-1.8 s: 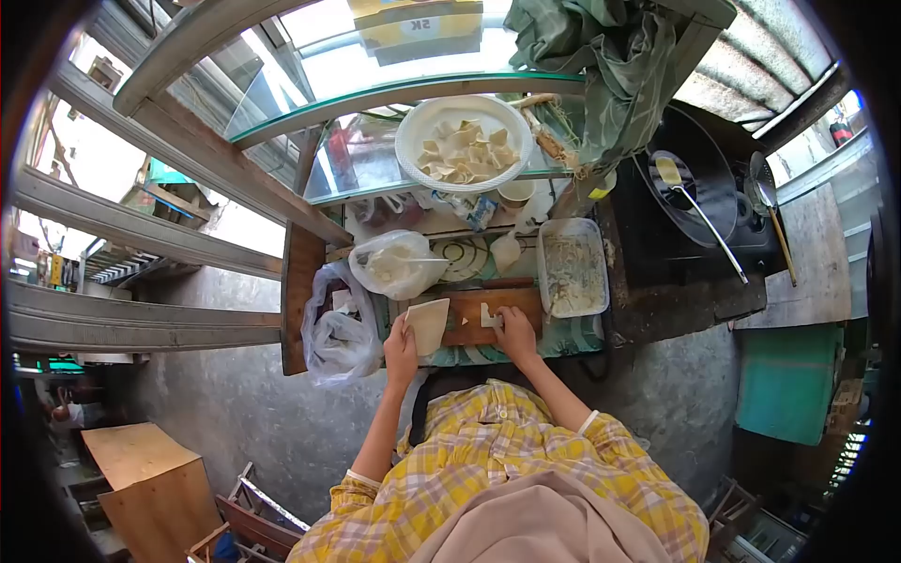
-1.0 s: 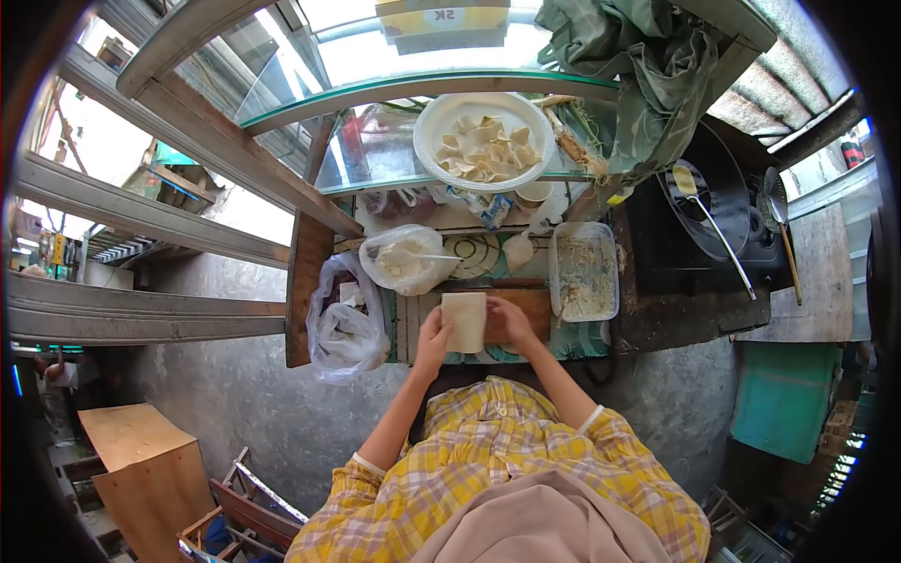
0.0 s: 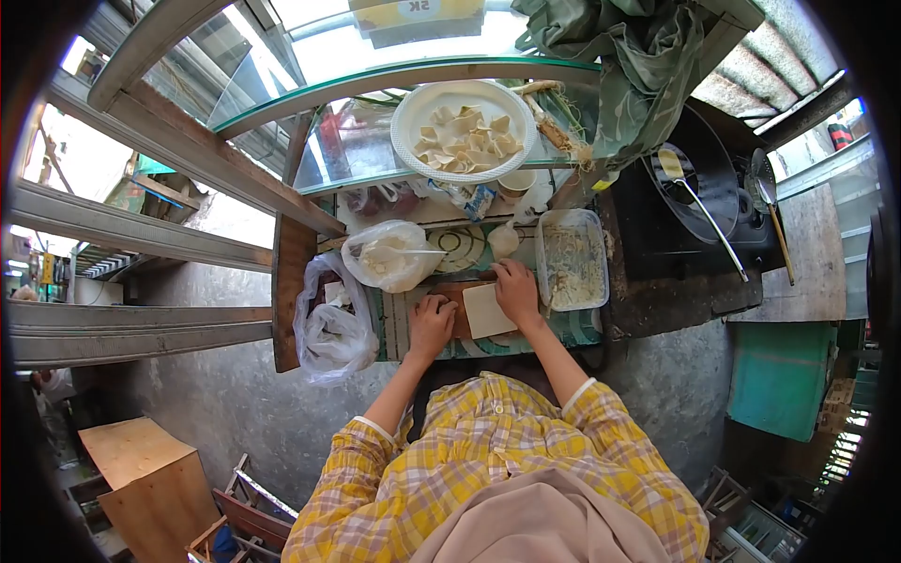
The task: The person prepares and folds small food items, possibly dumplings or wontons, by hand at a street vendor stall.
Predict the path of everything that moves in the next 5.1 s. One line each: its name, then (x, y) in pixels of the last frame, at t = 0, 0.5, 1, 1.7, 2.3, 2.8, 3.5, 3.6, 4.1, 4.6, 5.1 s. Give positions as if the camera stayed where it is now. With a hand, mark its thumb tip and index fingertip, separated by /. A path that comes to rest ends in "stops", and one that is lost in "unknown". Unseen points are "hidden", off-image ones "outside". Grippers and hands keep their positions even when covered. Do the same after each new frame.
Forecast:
kitchen knife: hidden hidden (477, 292) (523, 331) (518, 335) (517, 326) (518, 324) (517, 325) (515, 315) (515, 316) (500, 312)
L-shaped wrapper scrap: hidden (445, 309) (439, 308) (438, 308) (425, 307) stops
left hand: (452, 315)/(453, 307) (460, 328)/(460, 323) (489, 344)/(475, 299) (486, 339)/(472, 299) (486, 343)/(484, 294) (502, 336)/(516, 284) (507, 335)/(517, 285) (508, 333)/(512, 284) (485, 337)/(462, 307) (486, 338)/(463, 310) (480, 340)/(474, 308)
right hand: (499, 280)/(497, 264) (492, 282)/(494, 272) (508, 311)/(512, 310) (531, 346)/(531, 345) (525, 352)/(524, 351) (524, 354)/(518, 357) (526, 351)/(521, 353) (524, 350)/(519, 353) (522, 350)/(517, 352) (522, 349)/(517, 351) (508, 350)/(506, 354)

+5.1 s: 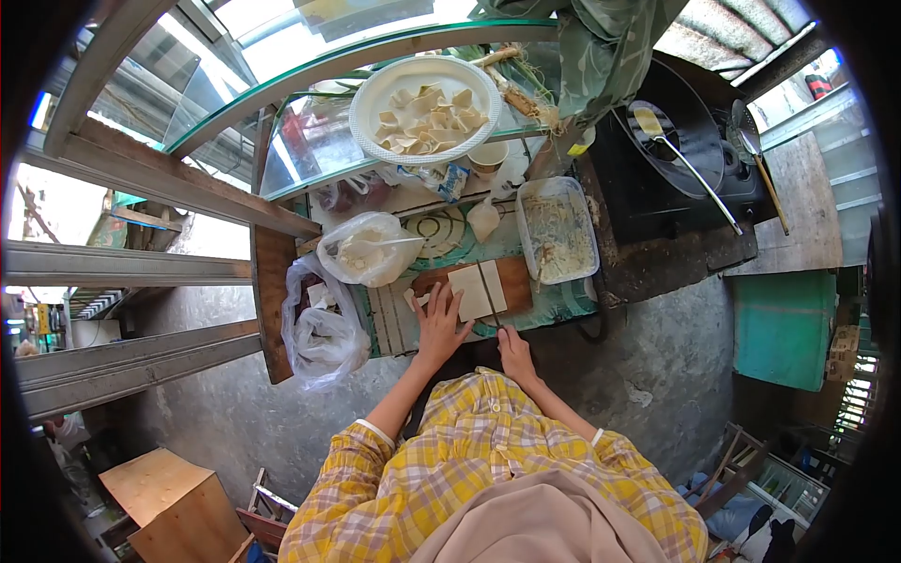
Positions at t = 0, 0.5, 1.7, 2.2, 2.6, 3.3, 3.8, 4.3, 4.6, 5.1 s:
kitchen knife: (489, 293) (480, 296) (479, 296) (478, 297) (479, 296) (483, 315) (483, 316) (482, 316) (480, 297) (480, 296)

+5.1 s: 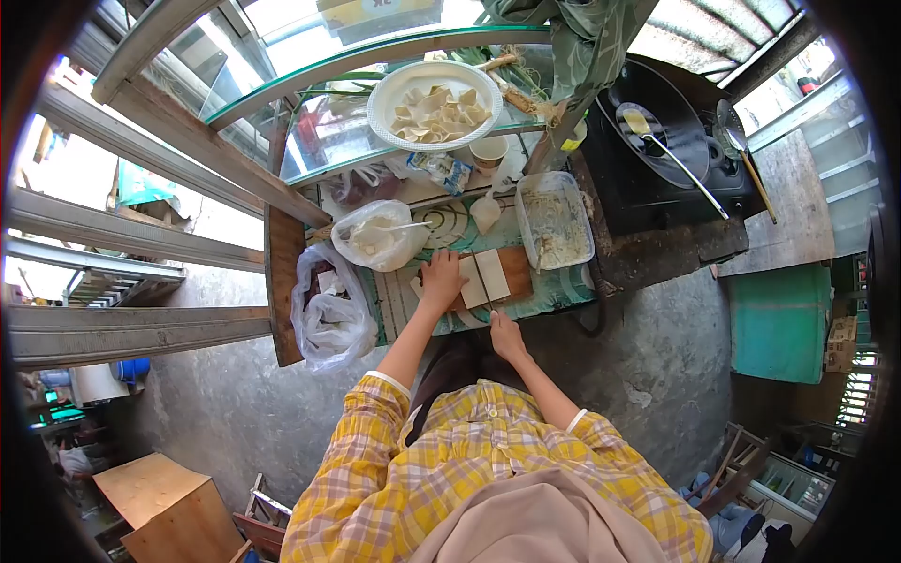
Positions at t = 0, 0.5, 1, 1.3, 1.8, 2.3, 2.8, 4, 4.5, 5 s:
kitchen knife: (483, 283) (484, 283) (484, 282) (484, 285) (483, 284) (483, 283) (515, 276) (522, 288) (511, 288) (518, 284)
left hand: (465, 281)/(455, 256) (467, 280)/(458, 258) (466, 268)/(460, 260) (466, 268)/(461, 259) (462, 270)/(459, 263) (453, 273)/(452, 266) (481, 286)/(482, 277) (462, 276)/(451, 270) (468, 287)/(453, 272) (474, 292)/(472, 256)
right hand: (493, 312)/(494, 319) (495, 312)/(497, 320) (494, 312)/(496, 318) (496, 318)/(497, 324) (496, 314)/(497, 319) (497, 314)/(497, 323) (525, 306)/(519, 316) (530, 316)/(524, 322) (517, 311)/(512, 316) (523, 310)/(520, 314)

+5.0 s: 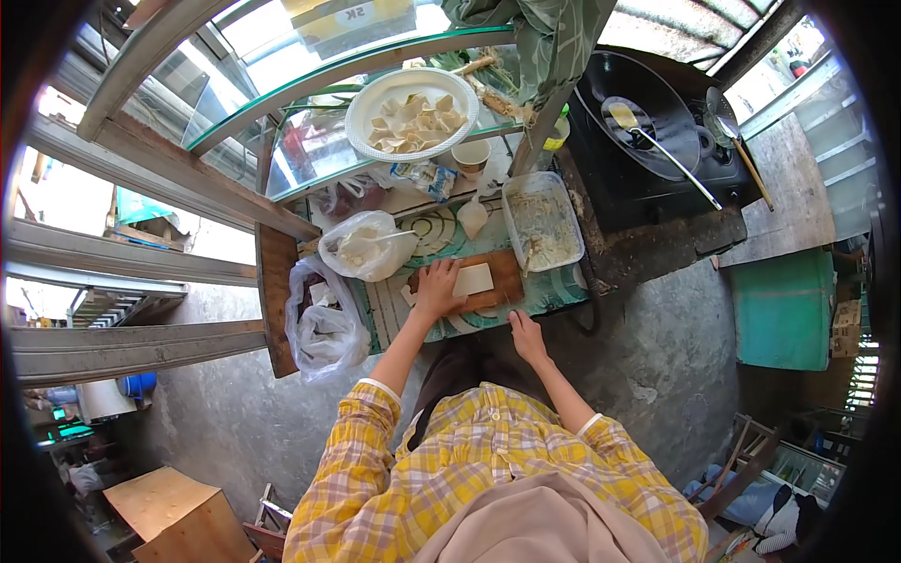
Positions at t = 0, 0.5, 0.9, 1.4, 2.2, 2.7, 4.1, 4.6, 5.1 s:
kitchen knife: (508, 287) (505, 290) (503, 291) (502, 290) (470, 292) (471, 293) (475, 312) (471, 292) (469, 290)
left hand: (464, 298)/(459, 261) (464, 294)/(459, 265) (476, 291)/(467, 260) (478, 292)/(467, 259) (450, 298)/(441, 271) (450, 297)/(441, 271) (497, 259)/(496, 236) (454, 289)/(448, 266) (451, 294)/(445, 278)
right hand: (513, 313)/(512, 317) (511, 315)/(510, 319) (510, 316)/(508, 319) (511, 316)/(508, 323) (484, 319)/(483, 333) (483, 319)/(483, 333) (479, 319)/(480, 330) (481, 320)/(479, 329) (484, 318)/(482, 336)

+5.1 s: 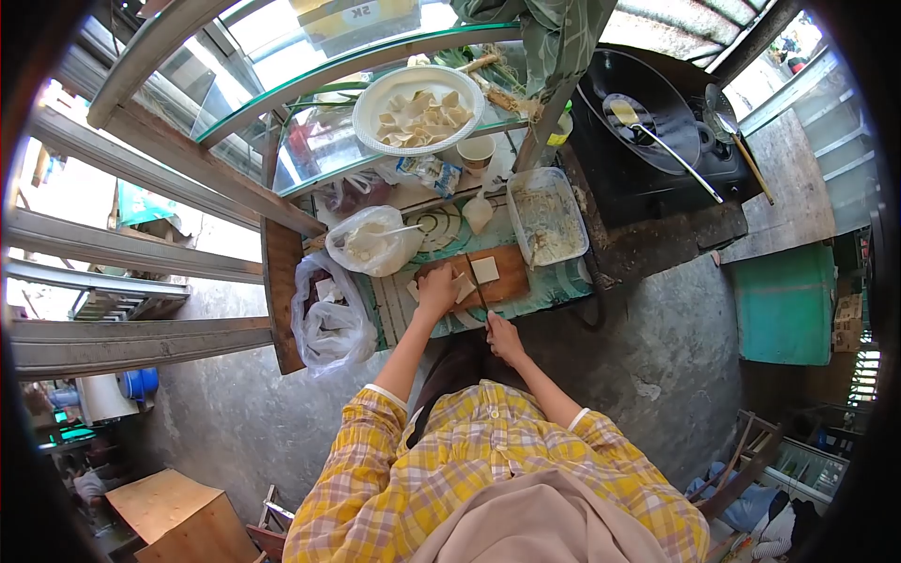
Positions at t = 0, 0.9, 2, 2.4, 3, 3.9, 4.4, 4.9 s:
kitchen knife: (476, 284) (487, 280) (434, 271) (456, 248) stops
long-handled metal spoon: (535, 249) (535, 249) (535, 249) (535, 249) (563, 224) (549, 234) (560, 229) (563, 233)
left hand: (458, 289)/(452, 273) (477, 291)/(469, 260) (466, 296)/(455, 282) (472, 279)/(465, 279) (542, 285)/(538, 279) (536, 304)/(527, 299) stops
right hand: (491, 312)/(488, 330) (507, 299)/(509, 318) (470, 263)/(463, 255) (525, 281)/(508, 262) (579, 209)/(580, 208) (557, 234)/(554, 229) (575, 225)/(575, 224) (581, 213)/(576, 224)

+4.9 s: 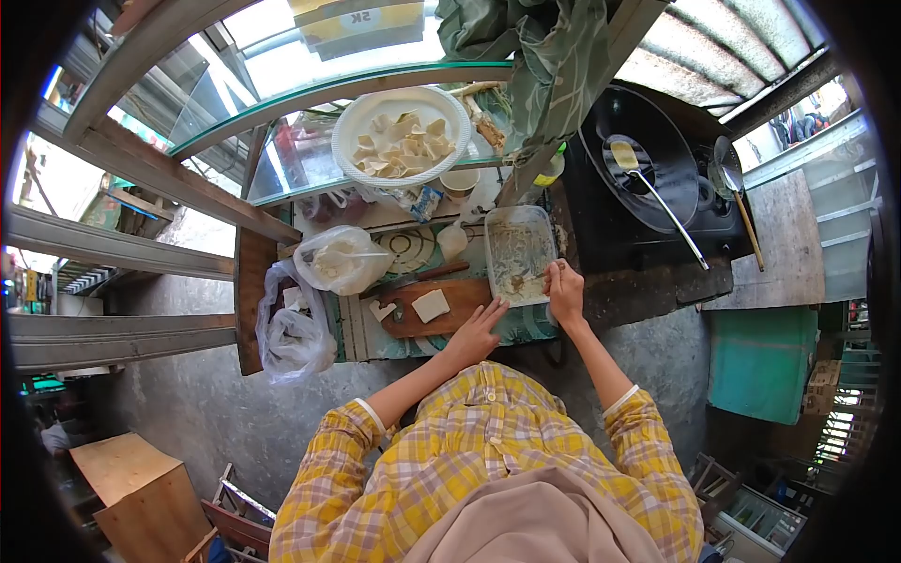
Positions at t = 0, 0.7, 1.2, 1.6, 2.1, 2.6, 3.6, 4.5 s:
long-handled metal spoon: (535, 276) (560, 271) (579, 265) (572, 272) (572, 282) (572, 285) (525, 254) (525, 254)
single small wonton wrapper: hidden (488, 307) (529, 261) (538, 273) (539, 280) (533, 284) (516, 277) (504, 277)
left hand: (496, 349)/(486, 343) (485, 304)/(489, 299) (513, 255)/(530, 253) (518, 263)/(536, 260) (516, 267)/(536, 268) (512, 272)/(529, 272) (501, 265)/(514, 259) (490, 272)/(494, 264)
right hand: (554, 263)/(548, 272) (606, 269)/(595, 271) (641, 287)/(624, 283) (634, 288)/(625, 294) (631, 295)/(625, 303) (636, 297)/(629, 305) (523, 302)/(526, 265) (503, 295)/(511, 265)

